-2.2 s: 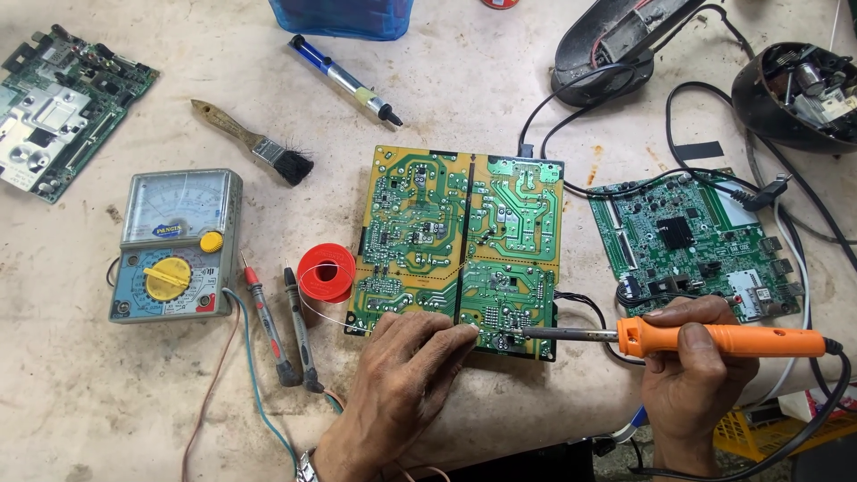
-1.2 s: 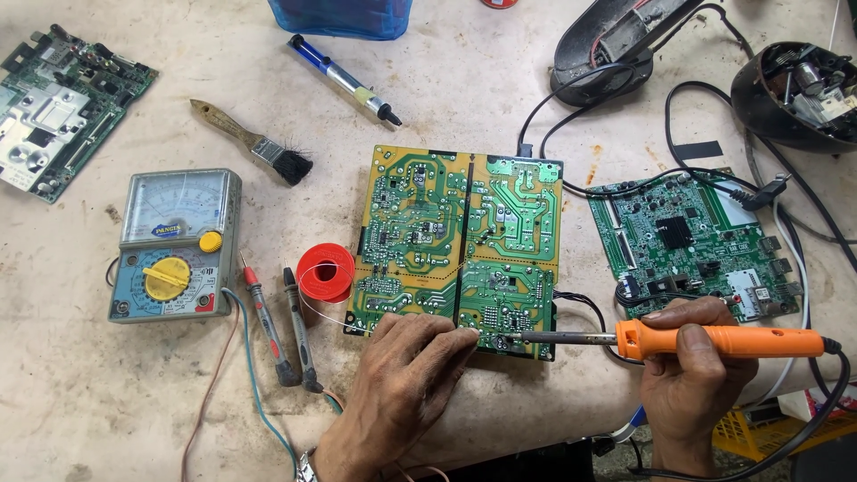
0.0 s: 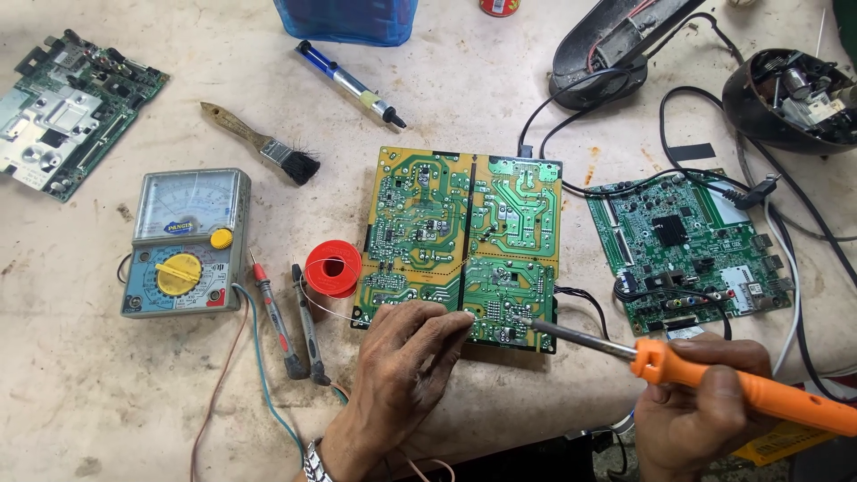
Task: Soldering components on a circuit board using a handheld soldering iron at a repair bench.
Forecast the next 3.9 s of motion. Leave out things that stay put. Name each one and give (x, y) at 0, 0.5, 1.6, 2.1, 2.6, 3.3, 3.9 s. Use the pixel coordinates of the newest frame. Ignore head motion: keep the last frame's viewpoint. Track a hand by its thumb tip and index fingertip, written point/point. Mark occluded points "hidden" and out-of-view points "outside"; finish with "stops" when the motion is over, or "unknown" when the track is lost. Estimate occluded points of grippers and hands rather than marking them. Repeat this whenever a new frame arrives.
orange-handled soldering iron: (669, 367) (692, 301) (635, 264) (620, 251) (585, 248) (579, 292) (581, 292)
thin silver solder wire: (308, 297) (293, 263) (240, 254) (230, 248) (232, 240) (244, 238) (246, 238)
left hand: (466, 330)/(466, 316) (426, 270)/(426, 261) (357, 211)/(351, 208) (358, 197)/(357, 199) (364, 199)/(362, 197) (374, 203)/(374, 202) (375, 207)/(378, 203)
right hand: (720, 372)/(685, 354) (734, 308)/(698, 296) (656, 275)/(653, 254) (623, 275)/(635, 243) (552, 286)/(565, 275) (514, 375)/(552, 311) (524, 365)/(560, 311)

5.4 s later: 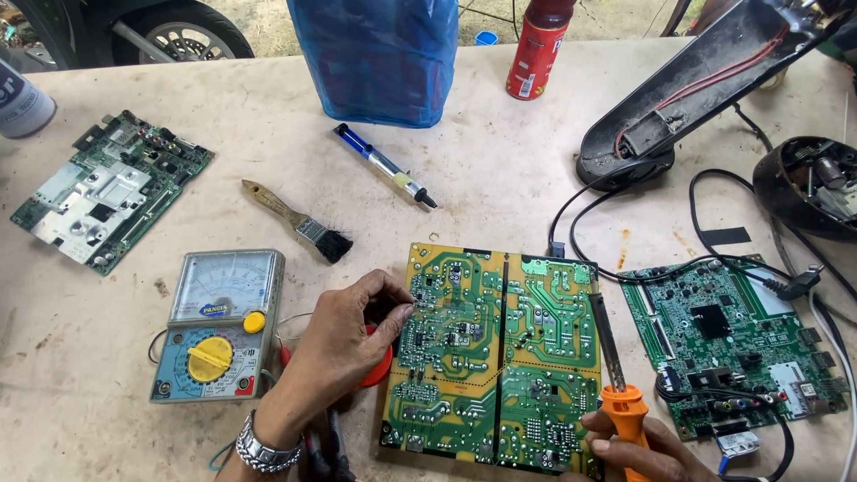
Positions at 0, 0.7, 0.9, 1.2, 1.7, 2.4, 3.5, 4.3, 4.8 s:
orange-handled soldering iron: (627, 414) (637, 391) (638, 382) (641, 390) (642, 410) (546, 445) (541, 443) (565, 441) (551, 446)
thin silver solder wire: (279, 331) (279, 324) (273, 330) (273, 330) (247, 386) (245, 393) stops
left hand: (410, 309)/(411, 307) (414, 302)/(414, 296) (409, 298)/(408, 293) (402, 305)/(398, 300) (384, 401)/(381, 395) (379, 415)/(373, 401) (379, 412)/(375, 399) (383, 413)/(379, 403) (391, 410)/(387, 400)
right hand: outside/(595, 438) (559, 458)/(611, 403) (565, 443)/(618, 393) (589, 437)/(620, 399) (637, 462)/(653, 397) (558, 445)/(542, 410) (553, 446)/(538, 410) (578, 440)/(561, 399) (562, 442)/(547, 409)

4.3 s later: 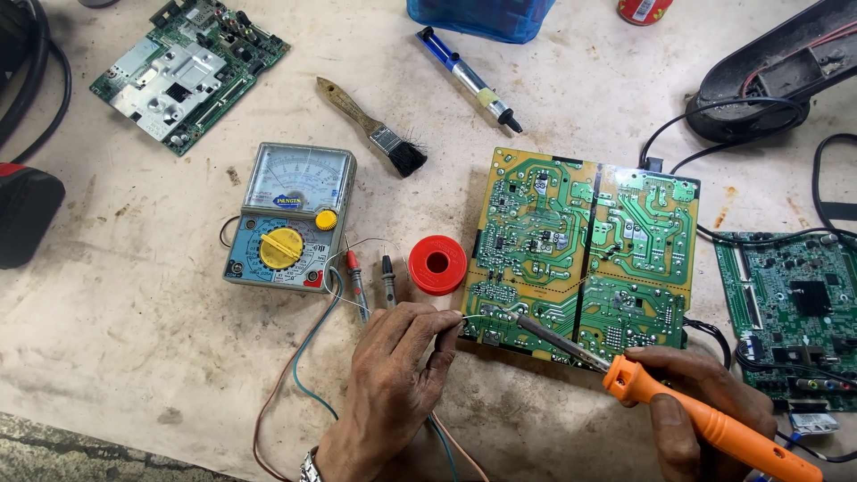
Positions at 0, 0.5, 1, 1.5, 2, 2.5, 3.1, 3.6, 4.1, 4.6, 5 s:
thin silver solder wire: (327, 287) (328, 284) (328, 284) (329, 285) (331, 289) (332, 289) (332, 288) (332, 291) (328, 285) (341, 299) (343, 297)
left hand: (458, 325)/(457, 314) (465, 325)/(463, 314) (467, 325)/(465, 314) (465, 323)/(463, 312) (473, 322)/(471, 311) (480, 323)/(477, 313) (478, 322)/(476, 311) (483, 325)/(481, 314) (465, 316)/(468, 302) (490, 330)/(491, 314) (491, 325)/(493, 312)
right hand: (659, 387)/(641, 347) (645, 385)/(626, 353) (645, 387)/(625, 354) (644, 390)/(624, 356) (662, 393)/(641, 353) (658, 388)/(636, 356) (658, 390)/(635, 358) (655, 391)/(634, 356) (665, 390)/(641, 352) (664, 410)/(636, 364) (669, 394)/(649, 357)

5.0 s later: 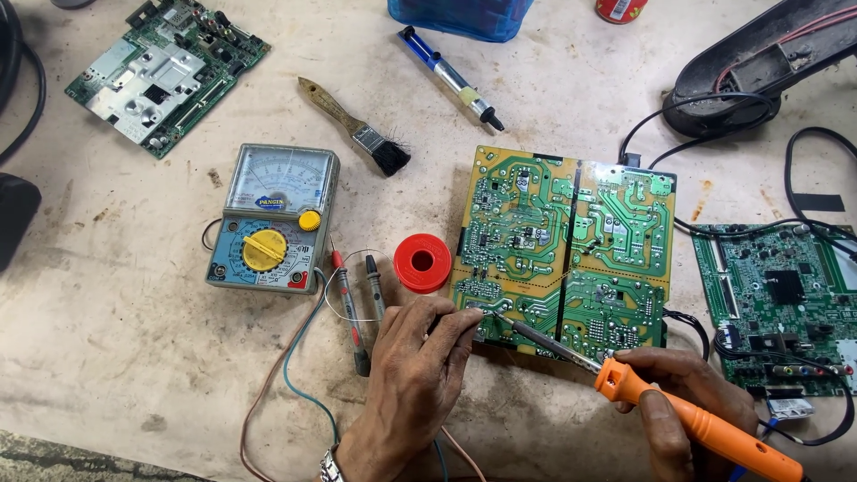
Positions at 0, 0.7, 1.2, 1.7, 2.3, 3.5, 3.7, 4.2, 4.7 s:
orange-handled soldering iron: (632, 388) (630, 389) (631, 391) (644, 402) stops
thin silver solder wire: (327, 300) (329, 301) (324, 298) (336, 277) (346, 278) (348, 279) (350, 280) (346, 283) (341, 290)
left hand: (476, 324)/(477, 311) (478, 324)/(480, 310) (455, 314)/(460, 303) (477, 312)/(484, 297) (489, 315)/(495, 301) (492, 317)/(498, 303) (492, 318)/(500, 302) (489, 311)/(493, 295) (492, 319)/(494, 300)
right hand: (650, 387)/(631, 351) (645, 388)/(623, 356) (648, 392)/(627, 357) (672, 407)/(653, 362) (663, 404)/(642, 366) (662, 403)/(639, 365) (663, 402)/(641, 360) (665, 402)/(645, 362) (667, 411)/(647, 369)

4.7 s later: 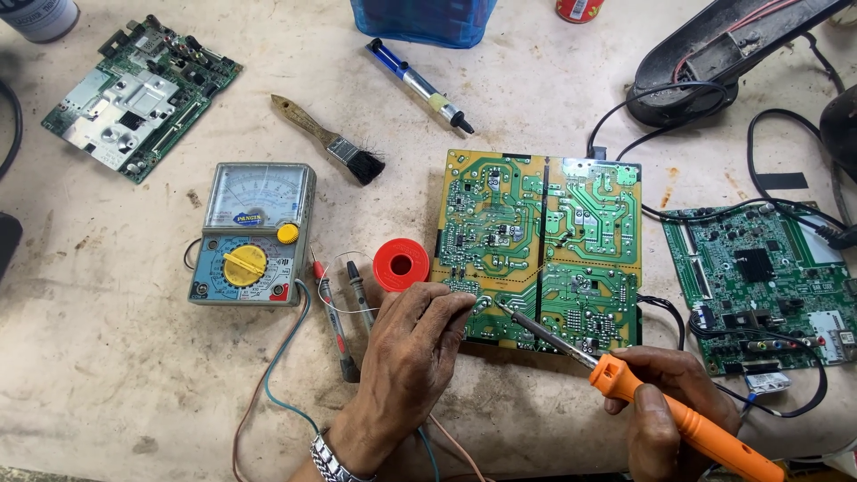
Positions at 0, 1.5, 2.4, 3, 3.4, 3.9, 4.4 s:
thin silver solder wire: (321, 295) (330, 311) stops
left hand: (471, 312)/(471, 294) (481, 321)/(484, 306) (481, 328)/(485, 311) (482, 327)/(486, 310) (480, 327)/(483, 312) (480, 327)/(485, 313) (485, 327)/(491, 310)
right hand: (647, 390)/(627, 351) (659, 398)/(621, 363) (641, 405)/(618, 361) (635, 407)/(608, 361) (643, 409)/(617, 365) (644, 415)/(617, 365) (652, 415)/(626, 365)

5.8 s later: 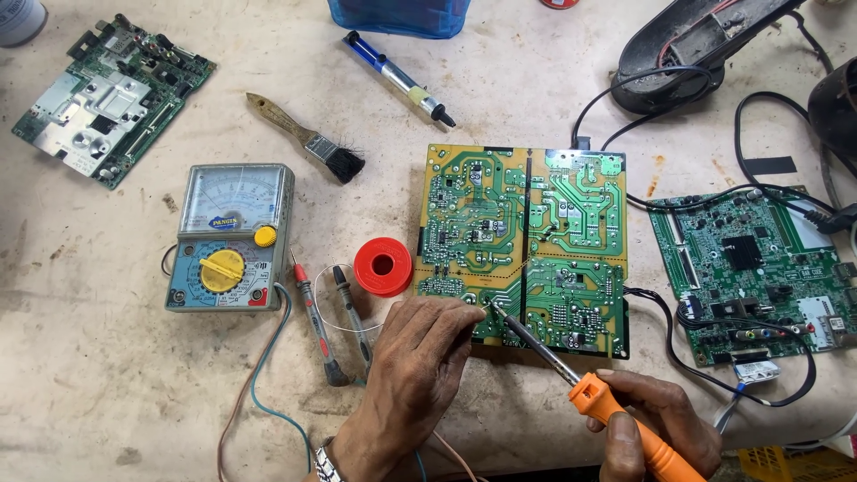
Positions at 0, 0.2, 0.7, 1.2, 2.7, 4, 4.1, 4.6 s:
orange-handled soldering iron: (600, 404) (599, 404) (598, 406) (596, 406) (601, 388) (555, 397) (555, 397) (592, 394)
thin silver solder wire: (317, 315) (316, 313) (318, 313) (316, 313) (278, 327) (275, 329) stops
left hand: (474, 331)/(481, 313) (474, 332)/(480, 312) (473, 330)/(481, 311) (474, 323)/(477, 309) (405, 348)/(407, 330) (394, 358)/(397, 342) stops
right hand: (620, 402)/(612, 370) (619, 403)/(611, 371) (618, 406)/(607, 372) (617, 403)/(609, 370) (623, 405)/(596, 349) (562, 391)/(553, 359) (560, 394)/(552, 359) (608, 414)/(581, 357)

